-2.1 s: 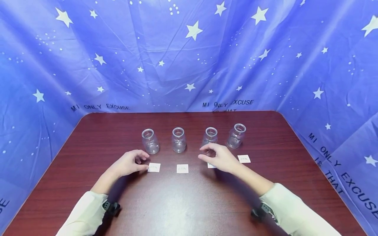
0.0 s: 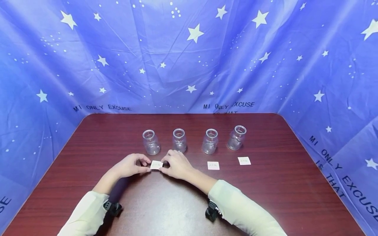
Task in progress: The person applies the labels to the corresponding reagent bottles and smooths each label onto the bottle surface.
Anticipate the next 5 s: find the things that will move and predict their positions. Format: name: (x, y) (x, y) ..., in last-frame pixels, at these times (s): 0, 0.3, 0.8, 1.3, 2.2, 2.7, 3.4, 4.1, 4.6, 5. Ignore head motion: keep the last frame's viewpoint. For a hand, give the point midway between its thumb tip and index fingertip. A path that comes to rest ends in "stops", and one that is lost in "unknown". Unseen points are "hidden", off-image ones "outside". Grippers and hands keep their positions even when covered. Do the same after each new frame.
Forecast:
white sticker label: (157, 165) (159, 166) (163, 165) (163, 161) (164, 163) (165, 161) (170, 156) (174, 155) stops
white label backing paper: hidden hidden hidden hidden hidden hidden (166, 161) (160, 163) (158, 165) (158, 167)
left hand: (152, 168) (154, 170) (157, 170) (157, 168) (165, 166) (166, 164) (163, 167) (156, 169) (153, 173) (152, 173)
right hand: (163, 168) (165, 168) (169, 168) (169, 165) (167, 165) (170, 162) (178, 156) (182, 154) stops

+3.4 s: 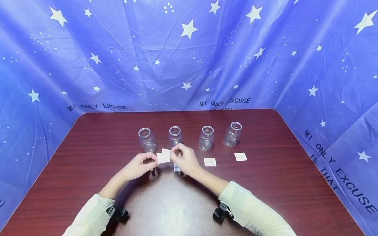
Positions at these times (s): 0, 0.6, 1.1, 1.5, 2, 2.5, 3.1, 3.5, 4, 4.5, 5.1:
white sticker label: (167, 153) (170, 153) (172, 153) (172, 153) (170, 154) (168, 155) (168, 154) (166, 154) (160, 155) (153, 154) (149, 150)
white label backing paper: (162, 159) (156, 161) (154, 163) stops
left hand: (160, 165) (153, 167) (149, 171) (149, 171) (158, 162) (167, 157) (166, 158) (163, 157) (157, 157) (150, 157) (146, 153)
right hand: (174, 154) (178, 152) (180, 152) (180, 152) (178, 153) (176, 156) (170, 161) (173, 158) (168, 155) (162, 155) (157, 150)

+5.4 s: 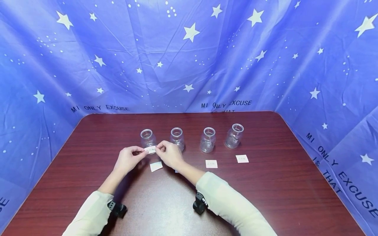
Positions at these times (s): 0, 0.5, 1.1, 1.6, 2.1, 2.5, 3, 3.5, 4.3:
left hand: (147, 153) (147, 153) (147, 152) (146, 152) (145, 145) (146, 146) (145, 144) (146, 147) (148, 147)
right hand: (158, 150) (158, 148) (158, 147) (156, 143) (156, 142) (157, 141) (157, 141) (158, 143) (161, 144)

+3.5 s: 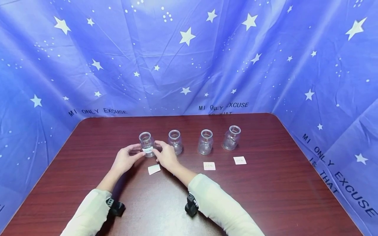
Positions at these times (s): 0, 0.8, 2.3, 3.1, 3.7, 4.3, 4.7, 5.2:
white sticker label: hidden hidden (179, 170) (179, 170) (181, 168) (185, 159) (185, 158) (184, 156)
left hand: (144, 149) (145, 150) (176, 170) (177, 171) (177, 169) (181, 165) stops
right hand: (155, 146) (158, 147) (186, 170) (185, 172) (187, 170) (192, 161) (192, 160) (192, 156)

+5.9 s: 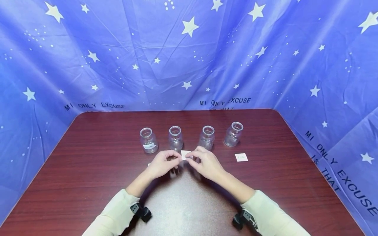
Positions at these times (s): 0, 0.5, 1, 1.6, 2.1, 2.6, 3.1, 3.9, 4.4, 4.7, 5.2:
white sticker label: (185, 155) (185, 158) (185, 157) (187, 155) (188, 151) (191, 150) (193, 150) (192, 153) (191, 154) (188, 155) (185, 156)
white label backing paper: hidden hidden hidden hidden (185, 155) (185, 155) (184, 158) (181, 166) stops
left hand: (183, 160) (186, 160) (187, 160) (185, 161) (183, 160) (182, 162) (180, 164) (176, 172) (176, 167) (182, 161) (184, 157)
right hand: (189, 160) (188, 161) (189, 159) (194, 155) (197, 153) (200, 150) (203, 150) (201, 153) (199, 154) (196, 155) (192, 160)

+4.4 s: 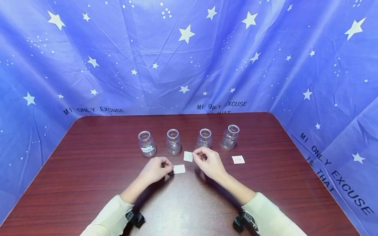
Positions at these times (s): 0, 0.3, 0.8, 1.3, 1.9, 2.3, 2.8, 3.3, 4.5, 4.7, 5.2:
white sticker label: (188, 156) (185, 157) (183, 158) (184, 157) (181, 158) (179, 156) (176, 154) (175, 150) stops
left hand: (174, 169) (179, 163) (181, 159) (180, 160) (177, 160) (176, 160) (173, 157) (172, 153) (172, 152) (172, 152) (171, 147)
right hand: (197, 156) (193, 157) (189, 161) (187, 165) (188, 158) (186, 157) (184, 155) (183, 151) (182, 146) (180, 144) (179, 143)

